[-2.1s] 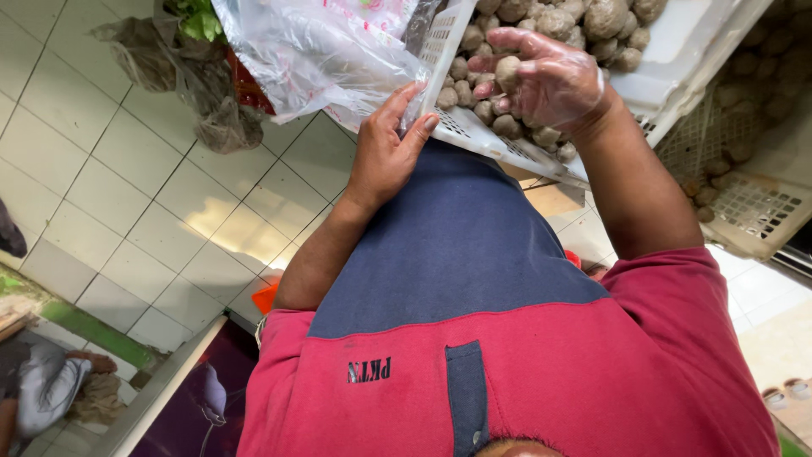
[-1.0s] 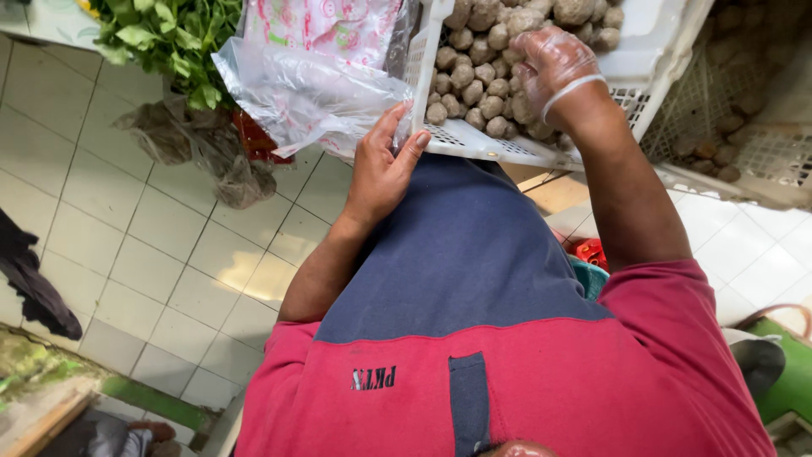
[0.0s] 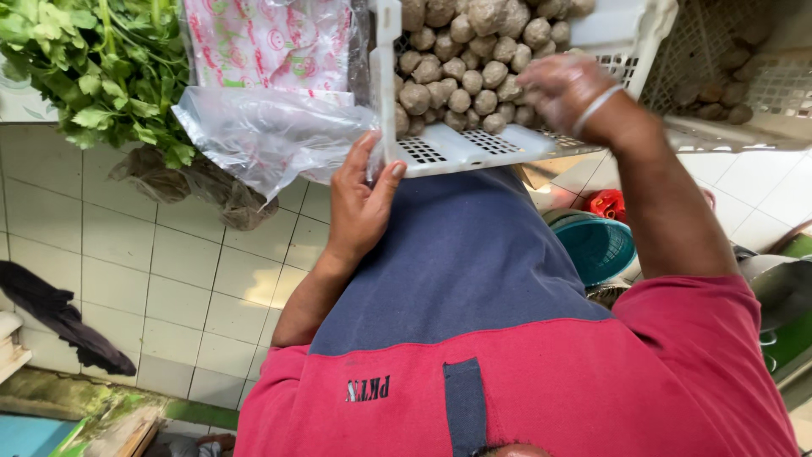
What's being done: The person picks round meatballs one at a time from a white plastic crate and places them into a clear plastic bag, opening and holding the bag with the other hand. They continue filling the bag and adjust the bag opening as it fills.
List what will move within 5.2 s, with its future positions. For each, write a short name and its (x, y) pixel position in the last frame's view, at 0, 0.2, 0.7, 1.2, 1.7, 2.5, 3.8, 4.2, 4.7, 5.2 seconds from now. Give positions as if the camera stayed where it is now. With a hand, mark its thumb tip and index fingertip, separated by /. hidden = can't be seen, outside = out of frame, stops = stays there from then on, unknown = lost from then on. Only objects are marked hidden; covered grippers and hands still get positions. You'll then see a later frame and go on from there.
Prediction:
round brown meatball: hidden hidden (622, 29) (704, 23) hidden hidden hidden hidden hidden hidden
round brown meatball: hidden hidden hidden hidden hidden hidden hidden outside (603, 18) hidden
left hand: (400, 164)/(384, 132) (402, 160)/(386, 128) (404, 155)/(387, 127) (402, 161)/(387, 137) (400, 159)/(388, 131) (410, 158)/(392, 132) (411, 146)/(392, 124) (411, 149)/(393, 124) stops
right hand: (532, 95)/(518, 78) (522, 104)/(504, 89) outside outside/(698, 8) outside (561, 121)/(557, 73) outside outside outside (551, 8)/(523, 17)

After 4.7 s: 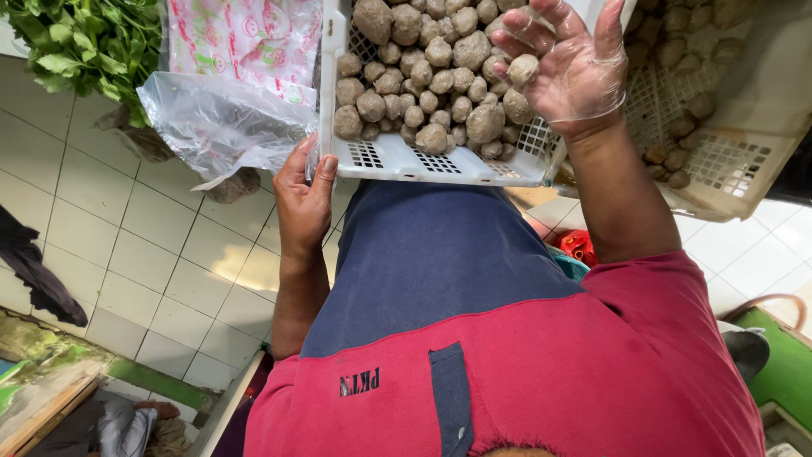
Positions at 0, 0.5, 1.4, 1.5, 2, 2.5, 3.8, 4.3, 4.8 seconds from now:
clear plastic bag: (226, 124) (226, 124) (226, 124) (226, 124) (226, 124) (226, 124) (221, 115) (234, 118) (188, 98)
left hand: (334, 157)/(326, 131) (337, 156)/(326, 131) (339, 156)/(332, 132) (341, 157)/(333, 133) (353, 160)/(344, 133) (358, 150)/(347, 123) (287, 159)/(301, 144) (283, 162)/(295, 142) (250, 128)/(241, 82)
right hand: (624, 9)/(543, 17) (490, 51)/(472, 54) unknown

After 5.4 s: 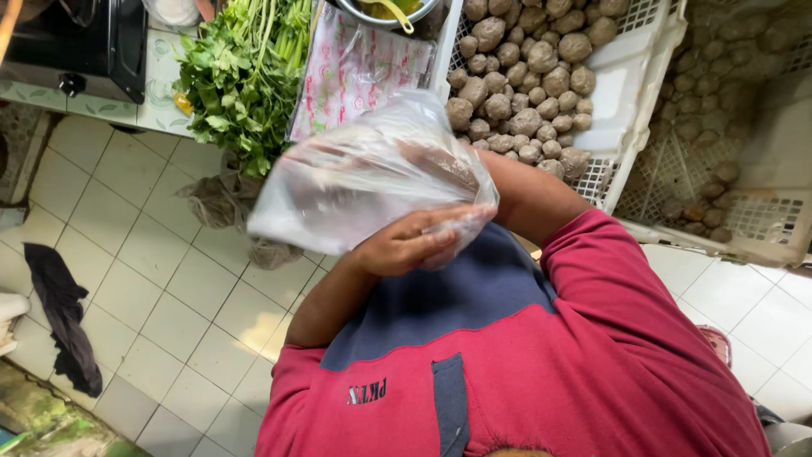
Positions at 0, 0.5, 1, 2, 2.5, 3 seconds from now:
clear plastic bag: (374, 178) (363, 92) (369, 91) (362, 115) (355, 117) (362, 84)
round brown meatball: (440, 84) (380, 80) hidden hidden (363, 84) (357, 86)
round brown meatball: hidden hidden hidden (388, 122) (341, 99) hidden
left hand: (450, 232)/(480, 206) (318, 142)/(313, 107) (343, 154)/(337, 124) (335, 165)/(333, 130) (324, 176)/(325, 141) (322, 177)/(315, 147)
right hand: (335, 160)/(317, 158) outside outside (386, 128)/(378, 118) (490, 49)/(484, 51) (477, 20)/(482, 17)

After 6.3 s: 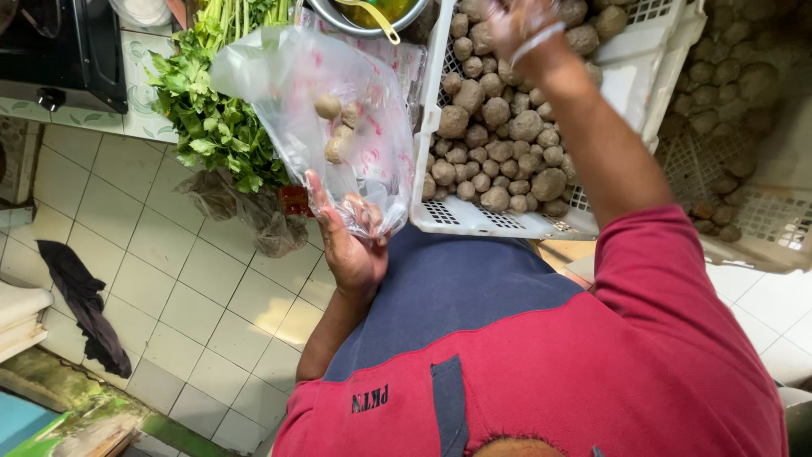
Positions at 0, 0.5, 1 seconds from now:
round brown meatball: (349, 117) (344, 125) (338, 134)
right hand: (485, 6)/(485, 13) outside/(470, 0) (488, 2)/(495, 15)

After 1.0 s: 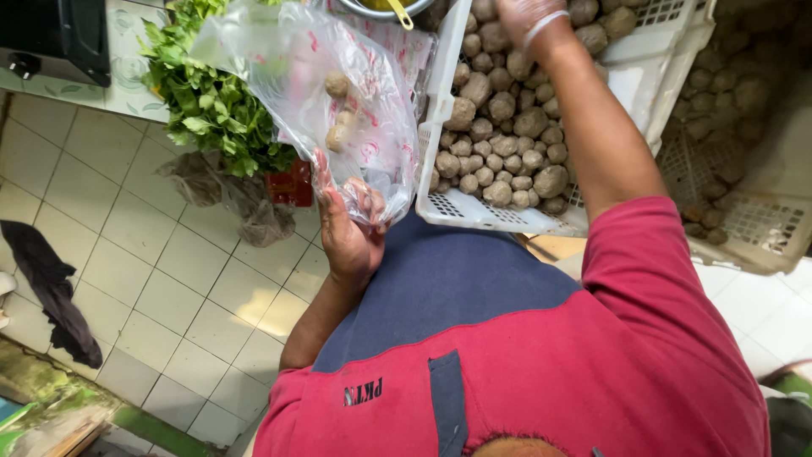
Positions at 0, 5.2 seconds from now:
clear plastic bag: (330, 102) (344, 126)
round brown meatball: (337, 85) (321, 93)
round brown meatball: (346, 118) (331, 128)
left hand: (320, 193)/(317, 148) (339, 204)/(330, 158)

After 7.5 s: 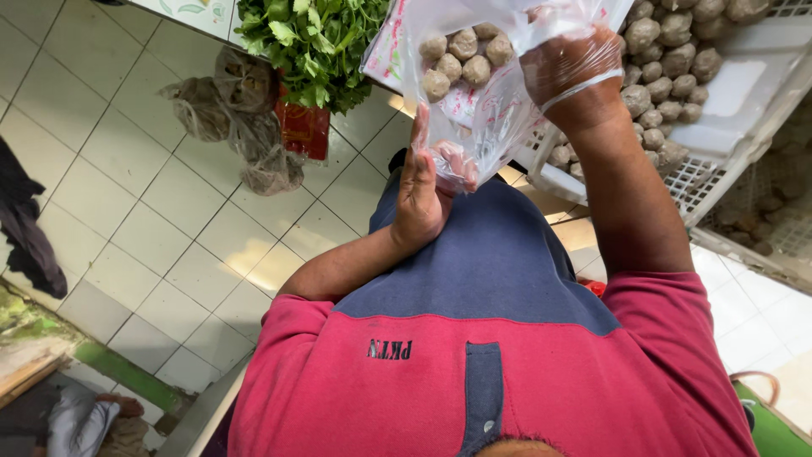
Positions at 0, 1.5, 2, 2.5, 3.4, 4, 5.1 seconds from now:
clear plastic bag: (480, 83) (501, 37) (493, 30) (493, 45) (497, 73) (495, 69) (502, 53)
round brown meatball: (433, 47) (484, 17) (490, 9) (497, 9) (475, 20) (471, 18) hidden
round brown meatball: (435, 84) (479, 66) (475, 75) (479, 78) (457, 88) (469, 69) (480, 77)
round brown meatball: (448, 67) (468, 40) (488, 57) (492, 58) (471, 69) hidden hidden
round brown meatball: hidden hidden (474, 34) (480, 36) (456, 46) (457, 42) (475, 31)
round brown meatball: (463, 44) (496, 39) (502, 34) (507, 34) (486, 45) (485, 44) hidden
round brown meatball: (476, 71) (507, 67) (510, 61) (515, 63) (499, 74) hidden hidden
round brown meatball: (486, 28) (522, 20) (523, 14) (527, 16) (514, 20) (510, 18) hidden
round brown meatball: (499, 51) (530, 48) hidden hidden hidden hidden hidden
left hand: (424, 159)/(422, 107) (466, 139)/(459, 89) (479, 139)/(455, 100) (479, 144)/(457, 104) (451, 148)/(438, 94) (466, 145)/(456, 95) (476, 152)/(459, 102)
right hand: (529, 46)/(527, 32) (640, 32)/(655, 29) (643, 20)/outside (629, 18)/(650, 10) (617, 66)/(607, 40) (534, 87)/(531, 50) (721, 46)/(690, 22)

